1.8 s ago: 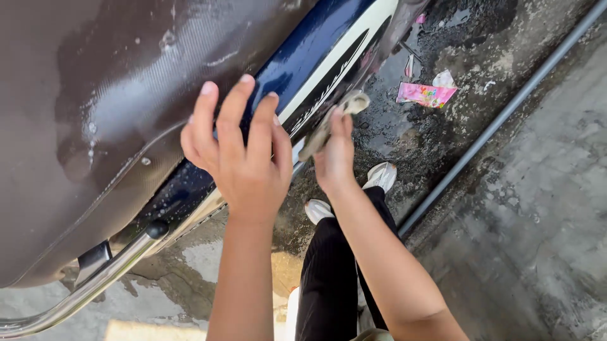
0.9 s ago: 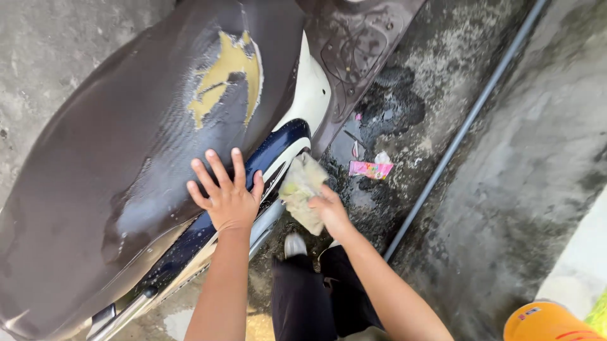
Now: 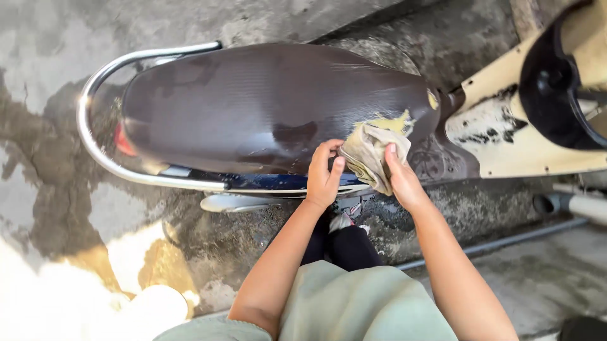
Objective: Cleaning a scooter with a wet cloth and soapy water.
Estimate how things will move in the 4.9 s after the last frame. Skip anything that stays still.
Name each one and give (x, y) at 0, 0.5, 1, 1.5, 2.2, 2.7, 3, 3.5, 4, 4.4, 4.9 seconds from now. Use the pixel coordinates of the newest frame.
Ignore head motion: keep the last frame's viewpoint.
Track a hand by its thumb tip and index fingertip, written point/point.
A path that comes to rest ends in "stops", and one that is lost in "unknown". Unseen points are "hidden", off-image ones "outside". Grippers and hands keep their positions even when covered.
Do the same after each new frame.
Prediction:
beige cleaning cloth: (373, 154) (302, 163) (236, 257) (236, 267) (238, 201) (246, 161) (281, 168) (228, 178) (223, 175) (265, 173) (221, 189)
left hand: (345, 159)/(341, 143) (304, 193)/(294, 178) (251, 256)/(239, 248) (243, 270)/(247, 266) (254, 199)/(253, 195) (273, 176)/(271, 171) (292, 178)/(289, 174) (229, 192)/(226, 190) (241, 204)/(215, 210) (251, 201)/(217, 205) (246, 202)/(215, 206)
right hand: (394, 146)/(379, 141) (290, 141)/(287, 135) (254, 235)/(256, 235) (235, 264)/(237, 261) (220, 196)/(206, 188) (230, 194)/(213, 182) (228, 188)/(208, 177) (255, 220)/(249, 216) (220, 183)/(214, 175) (270, 174)/(260, 168) (225, 185)/(216, 185)

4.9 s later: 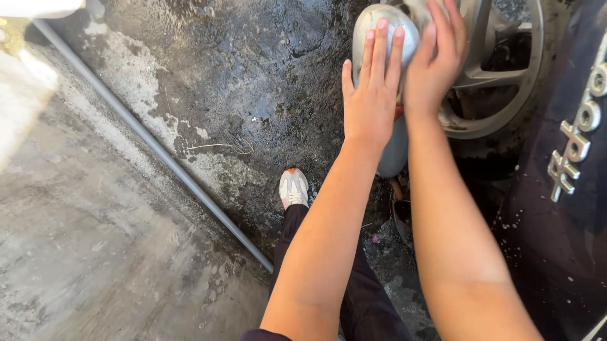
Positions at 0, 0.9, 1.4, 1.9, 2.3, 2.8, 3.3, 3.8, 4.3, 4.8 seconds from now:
beige cleaning cloth: (420, 24) (408, 176) (398, 136) (337, 115) (356, 143) (368, 158) (377, 168) (401, 141) (428, 155) (432, 181)
left hand: (391, 98)/(398, 30) (397, 122)/(397, 40) (360, 146)/(336, 116) (322, 146)/(305, 122) (320, 174)/(309, 155) (314, 175)/(305, 158) (320, 192)/(317, 177) (326, 192)/(321, 176) (334, 200)/(330, 184) (328, 202)/(325, 186)
right hand: (432, 35)/(434, 9) (415, 167)/(434, 155) (385, 147)/(413, 123) (351, 143)/(343, 128) (372, 148)/(363, 143) (330, 106)/(340, 92) (372, 183)/(371, 172) (404, 158)/(404, 153) (407, 182)/(406, 177) (413, 201)/(421, 181)

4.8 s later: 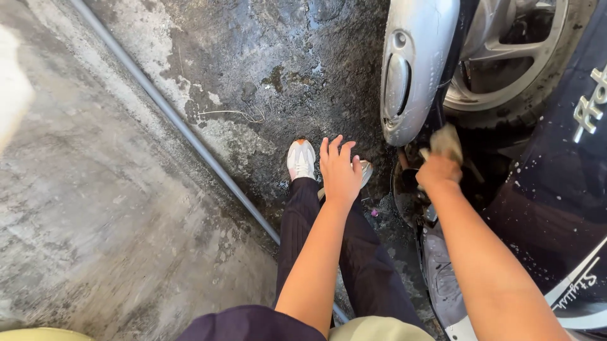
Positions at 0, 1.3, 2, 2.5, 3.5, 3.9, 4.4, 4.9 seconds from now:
beige cleaning cloth: (446, 147) (480, 21) (480, 25) (442, 119) (446, 126) (448, 122) (442, 141) (419, 153)
left hand: (355, 159)/(352, 144) (385, 119)/(385, 102) (450, 56)/outside (449, 61)/outside (448, 60)/outside (449, 59)/outside (435, 76)/(429, 18) (367, 168)/(358, 142)
right hand: (426, 166)/(435, 147) outside (480, 28)/(490, 2) (463, 101)/(454, 112) (452, 115)/(452, 127) (461, 115)/(451, 132) (444, 154)/(462, 140) (421, 176)/(426, 159)

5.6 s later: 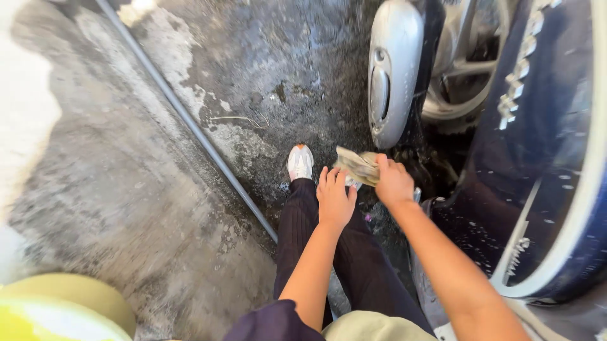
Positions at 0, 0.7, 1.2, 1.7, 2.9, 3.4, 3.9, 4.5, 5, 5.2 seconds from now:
beige cleaning cloth: (359, 167) (338, 220) outside outside (91, 316) (102, 291) (81, 325) (109, 291) (92, 323) (93, 327)
left hand: (352, 188)/(345, 170) (293, 225)/(292, 195) outside/(121, 327) outside outside (116, 296)/(114, 298) (104, 322)/(106, 309) (147, 294)/(117, 292) (85, 328)/(89, 313) outside/(75, 331)
right hand: (384, 181)/(380, 164) (407, 237)/(406, 223) outside outside (122, 328)/(90, 325) (137, 308)/(99, 307) (88, 337)/(59, 338) (136, 301)/(94, 301) outside/(58, 334) (94, 332)/(89, 320)

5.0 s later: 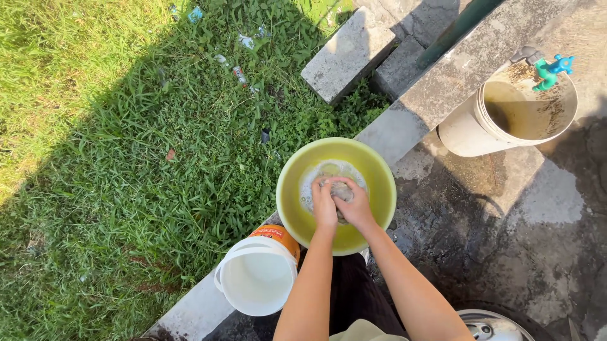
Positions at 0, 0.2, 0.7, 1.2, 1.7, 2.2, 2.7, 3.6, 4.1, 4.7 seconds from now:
beige cleaning cloth: (340, 192) (339, 195) (332, 201) (512, 267) outside outside outside (543, 324) outside outside
left hand: (327, 183)/(326, 177) (323, 180)/(327, 178) (311, 184)/(317, 191) (504, 239)/(495, 232) outside outside outside (550, 327)/(541, 322) outside outside
right hand: (332, 198)/(338, 175) (332, 193)/(336, 187) (335, 187)/(333, 189) (546, 269)/(542, 254) outside outside outside outside outside outside

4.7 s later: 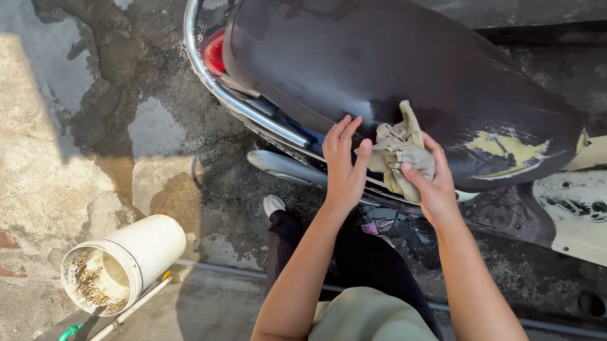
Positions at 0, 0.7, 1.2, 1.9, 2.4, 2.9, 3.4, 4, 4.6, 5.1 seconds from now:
beige cleaning cloth: (402, 154) outside (576, 86) (496, 96) (470, 97) (487, 49) (465, 98) (438, 80) (478, 122) (496, 150)
left hand: (369, 144)/(358, 119) (448, 123)/(434, 89) (527, 92)/(500, 54) (536, 60)/(519, 39) (514, 47)/(504, 24) (518, 20)/outside (527, 28)/(522, 5) (522, 34)/(517, 13) (522, 39)/(520, 16) (511, 43)/(516, 16)
right hand: (404, 166)/(417, 134) (605, 131)/outside (571, 94)/(582, 77) (505, 98)/(502, 88) (474, 100)/(464, 99) (494, 70)/(487, 54) (469, 102)/(463, 104) (440, 93)/(432, 81) (489, 131)/(480, 128) (494, 149)/(485, 147)

